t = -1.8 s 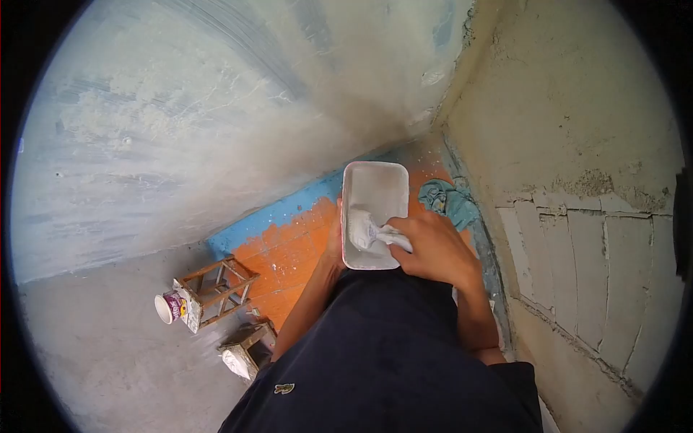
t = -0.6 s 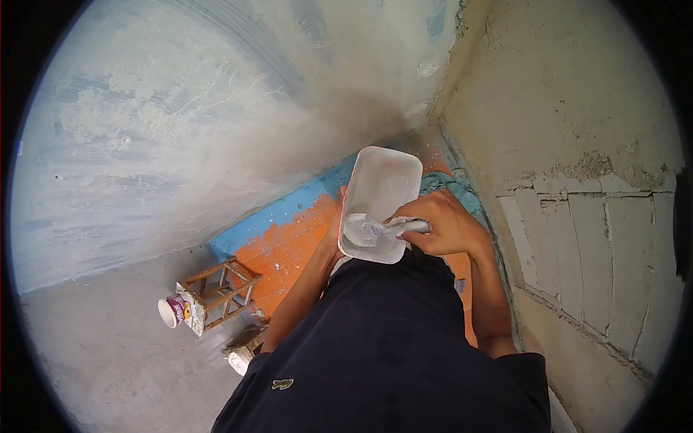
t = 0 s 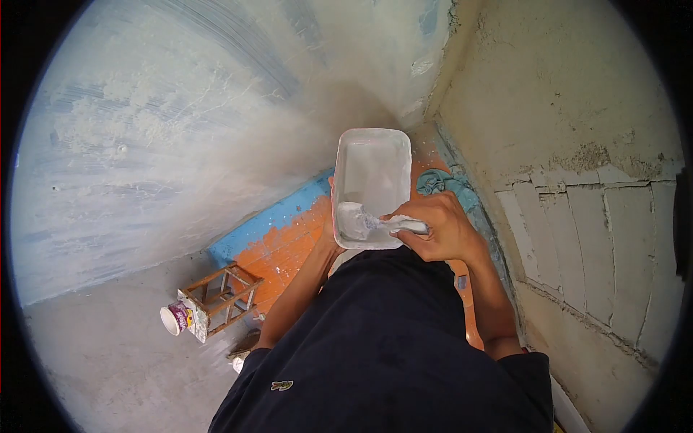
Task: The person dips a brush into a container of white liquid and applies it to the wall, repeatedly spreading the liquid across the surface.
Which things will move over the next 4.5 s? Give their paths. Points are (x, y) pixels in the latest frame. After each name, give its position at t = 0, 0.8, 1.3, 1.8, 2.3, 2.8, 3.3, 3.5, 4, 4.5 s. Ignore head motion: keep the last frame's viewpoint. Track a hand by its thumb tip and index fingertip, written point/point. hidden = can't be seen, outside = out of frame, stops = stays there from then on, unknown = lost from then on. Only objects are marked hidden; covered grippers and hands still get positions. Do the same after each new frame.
white rectangular plastic container: hidden (359, 180) (357, 194) (378, 201) (382, 204) (381, 206) (377, 197) (379, 194) (383, 199) (369, 195)
paint-covered paintbrush: (377, 223) (375, 190) (386, 214) (390, 215) (398, 202) (392, 197) (386, 196) (386, 193) (393, 188) (404, 193)
right hand: (402, 234)/(390, 220) (394, 214)/(394, 198) (411, 228)/(408, 211) (423, 226)/(410, 214) (426, 211)/(412, 197) (414, 208)/(405, 195) (405, 208)/(400, 194) (404, 206)/(400, 193) (407, 208)/(406, 191) (421, 214)/(423, 197)

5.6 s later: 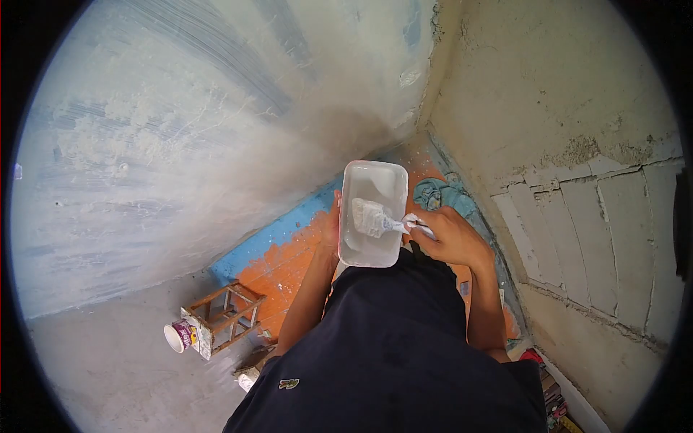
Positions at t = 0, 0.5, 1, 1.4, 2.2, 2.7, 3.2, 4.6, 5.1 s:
white rectangular plastic container: (372, 213) (381, 217) (379, 204) (378, 202) (325, 210) (261, 226) (222, 229) (235, 202) (241, 211)
paint-covered paintbrush: (390, 223) (389, 225) (385, 217) (384, 202) (385, 188) (271, 164) (297, 182) (317, 147) (293, 107)
left hand: (328, 193)/(356, 184) (350, 190)/(376, 189) (343, 184)/(371, 179) (340, 186)/(368, 180) (295, 208)/(319, 196) (234, 233)/(253, 214) (204, 238)/(218, 222) (212, 209)/(241, 188) (217, 216)/(240, 201)
right hand: (411, 230)/(408, 221) (411, 234)/(409, 222) (401, 227)/(402, 209) (397, 216)/(404, 205) (398, 206)/(399, 200) (283, 180)/(284, 173) (300, 184)/(301, 187) (319, 151)/(317, 155) (296, 117)/(294, 122)

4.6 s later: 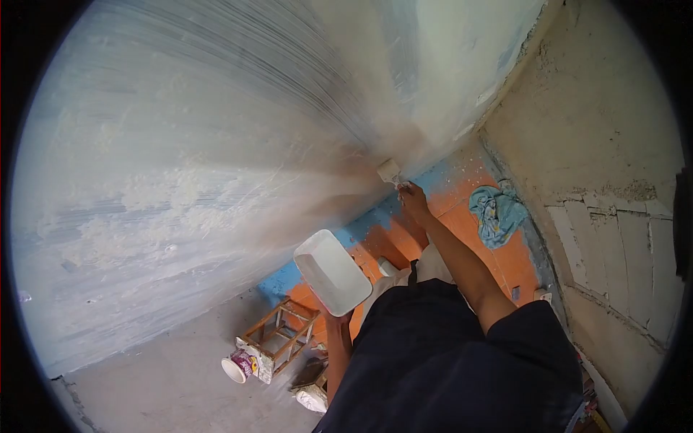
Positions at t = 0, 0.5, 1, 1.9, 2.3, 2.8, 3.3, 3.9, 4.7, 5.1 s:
paint-covered paintbrush: (395, 180) (396, 156) (408, 159) (407, 142) (418, 174) (399, 139) (407, 162) (415, 175) (403, 164) (376, 129)
left hand: (305, 284)/(335, 254) (300, 278)/(322, 255) (303, 281)/(319, 263) (299, 277)/(318, 256) (303, 276)/(322, 255) (300, 278)/(318, 256) (302, 280)/(322, 258) (311, 285)/(336, 259) (313, 280)/(340, 254) (303, 274)/(325, 252)
right hand: (398, 185)/(396, 189) (403, 171)/(398, 176) (415, 168)/(414, 177) (417, 159)/(413, 169) (417, 176)/(420, 183) (410, 157)/(406, 162) (412, 171)/(410, 176) (415, 178)/(419, 180) (406, 171)/(408, 175) (390, 154)/(388, 159)

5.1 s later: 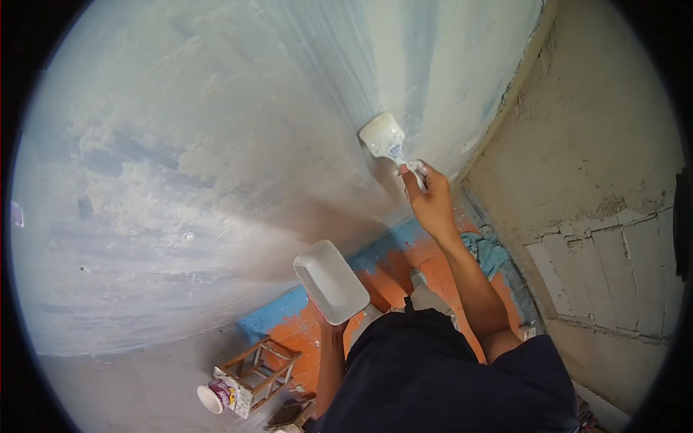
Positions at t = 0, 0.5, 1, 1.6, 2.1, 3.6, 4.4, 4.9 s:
white rectangular plastic container: (331, 283) (306, 283) (293, 288) (300, 286) (304, 289) (360, 288) (354, 309) (343, 294)
paint-covered paintbrush: (394, 152) (383, 198) (383, 184) (396, 89) (407, 166) (408, 207) (398, 212) (404, 194)
left hand: (307, 289)/(329, 269) (281, 290)/(295, 274) (267, 290)/(281, 274) (274, 288)/(292, 272) (280, 292)/(295, 277) (338, 306)/(363, 270) (337, 314)/(354, 290) (322, 299)/(346, 275)
right hand: (404, 170)/(400, 177) (389, 198)/(389, 211) (391, 195)/(389, 204) (409, 112)/(408, 137) (412, 171)/(414, 187) (408, 212)/(413, 223) (400, 218)/(401, 227) (405, 204)/(402, 213)

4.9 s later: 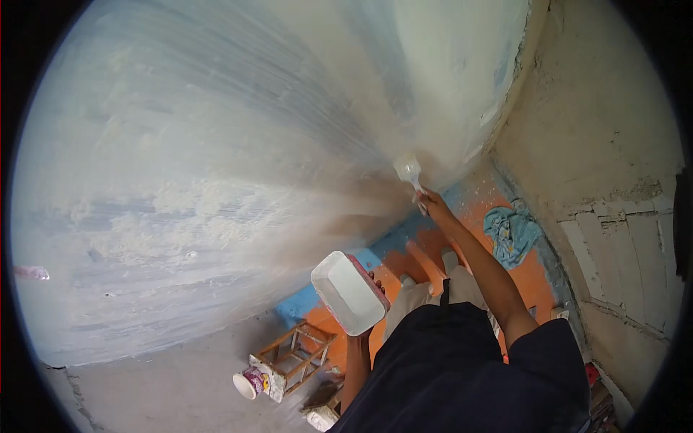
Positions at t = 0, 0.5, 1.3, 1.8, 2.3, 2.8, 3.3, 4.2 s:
white rectangular plastic container: (350, 293) (329, 282) (312, 286) (298, 292) (310, 283) (315, 283) (309, 286) (309, 278)
paint-covered paintbrush: (414, 180) (356, 169) (183, 115) (391, 189) (295, 114) (81, 52) (387, 166) (248, 132)
left hand: (328, 299)/(353, 273) (303, 285)/(334, 262) (286, 288)/(320, 269) (273, 295)/(301, 273) (285, 287)/(316, 264) (288, 286)/(321, 264) (285, 293)/(316, 272) (283, 288)/(313, 262)
right hand: (416, 192)/(414, 201) (371, 187)/(366, 203) (218, 157)/(243, 183) (396, 191)/(393, 198) (312, 126)/(315, 141) (79, 70)/(122, 78) (395, 160)/(392, 173) (249, 126)/(274, 149)

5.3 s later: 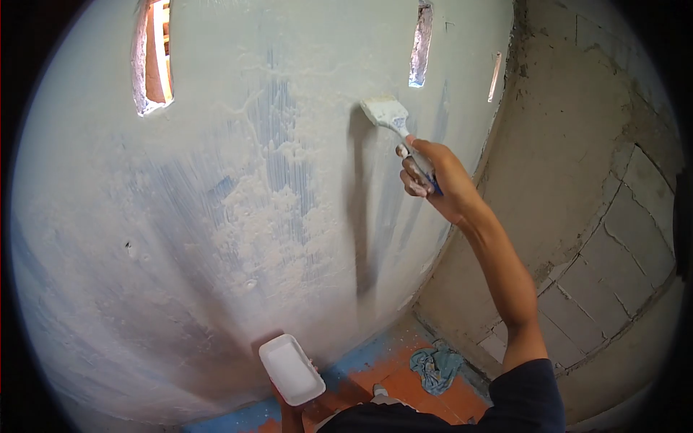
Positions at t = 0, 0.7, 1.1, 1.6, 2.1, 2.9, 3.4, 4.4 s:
white rectangular plastic container: (291, 369) (300, 370) (310, 374) (307, 373) (309, 369) (323, 364) (319, 361) (313, 372)
paint-covered paintbrush: (400, 129) (399, 140) (360, 221) (412, 123) (372, 239) (410, 12) (401, 118) (393, 183)
left hand: (267, 375)/(296, 356) (275, 372)/(304, 357) (283, 378)/(313, 363) (280, 375)/(306, 360) (286, 378)/(306, 364) (313, 388)/(318, 387) (310, 387)/(316, 389) (286, 373)/(306, 361)
right hand: (411, 139)/(405, 161) (413, 138)/(407, 152) (368, 231)/(362, 247) (428, 149)/(432, 137) (384, 256)/(380, 236) (434, 29)/(430, 12) (426, 90)/(417, 80) (411, 193)/(405, 179)

